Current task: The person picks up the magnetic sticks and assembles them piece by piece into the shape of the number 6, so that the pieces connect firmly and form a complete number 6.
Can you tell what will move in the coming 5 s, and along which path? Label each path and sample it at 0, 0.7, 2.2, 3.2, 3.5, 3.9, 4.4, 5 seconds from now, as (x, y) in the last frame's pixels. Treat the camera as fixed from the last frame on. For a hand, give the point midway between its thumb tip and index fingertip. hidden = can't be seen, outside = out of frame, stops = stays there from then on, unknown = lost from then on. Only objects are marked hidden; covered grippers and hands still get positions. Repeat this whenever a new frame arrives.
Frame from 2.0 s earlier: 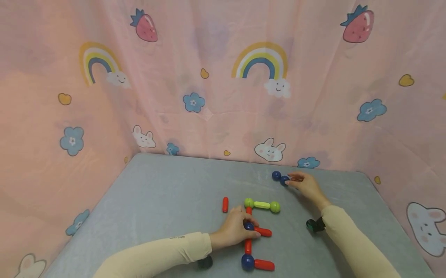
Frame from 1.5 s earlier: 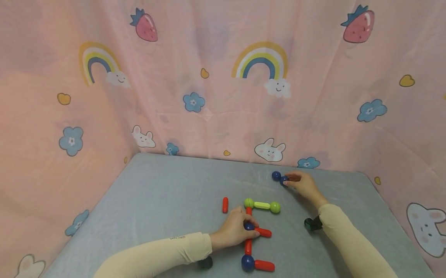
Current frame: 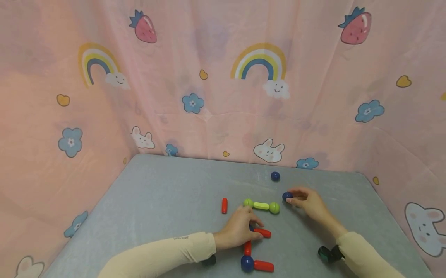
dark blue magnetic ball: (287, 197) (285, 217) (278, 232) stops
right hand: (292, 195) (289, 214) (282, 230) stops

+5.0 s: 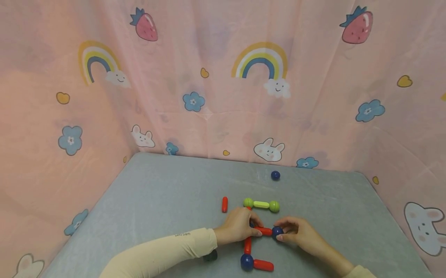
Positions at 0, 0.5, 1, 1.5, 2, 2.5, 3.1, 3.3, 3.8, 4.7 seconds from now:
left hand: (269, 230) (268, 230) (266, 224) (258, 234) (253, 249) stops
right hand: (280, 230) (280, 231) (280, 230) (279, 216) (260, 195) (235, 197) (230, 203) stops

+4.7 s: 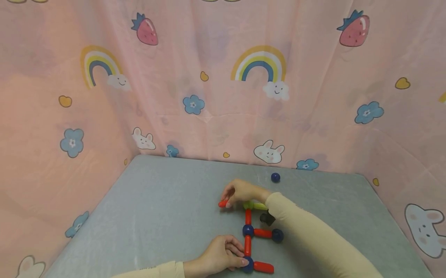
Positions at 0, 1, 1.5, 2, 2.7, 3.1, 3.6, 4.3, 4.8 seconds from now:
red magnetic stick: (225, 202) (257, 209) (275, 221) (285, 230) (284, 253) (281, 257) (280, 255) stops
left hand: (252, 254) (251, 255) (251, 246) (272, 229) (280, 231) stops
right hand: (231, 203) (261, 208) (278, 218) (287, 226) (288, 249) (286, 253) (285, 250) stops

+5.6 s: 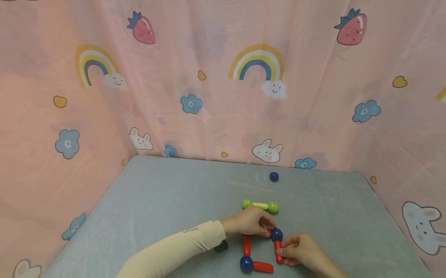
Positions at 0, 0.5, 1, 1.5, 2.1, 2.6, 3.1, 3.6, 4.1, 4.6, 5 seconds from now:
dark blue magnetic ball: (274, 177) (274, 177) (274, 177) (274, 177) (275, 177) (278, 178) (277, 198) (281, 233) (281, 256) (280, 263) (281, 267)
left hand: (278, 231) (277, 225) (266, 245) (267, 263) stops
right hand: (284, 249) (287, 244) (295, 199) (282, 172) (277, 174) (281, 174) (280, 195) (285, 230) (285, 253) (285, 259) (286, 262)

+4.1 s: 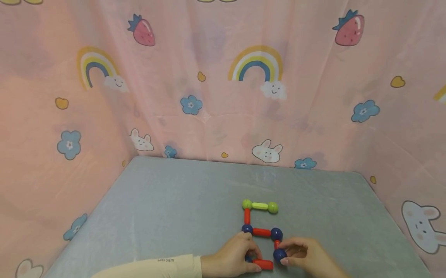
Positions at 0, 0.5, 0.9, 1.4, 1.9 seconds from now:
dark blue magnetic ball: (280, 256) (280, 262) (281, 266) stops
left hand: (268, 264) (268, 264) (269, 265) (274, 253) (286, 248)
right hand: (285, 252) (285, 258) (286, 262) (287, 265) (289, 265)

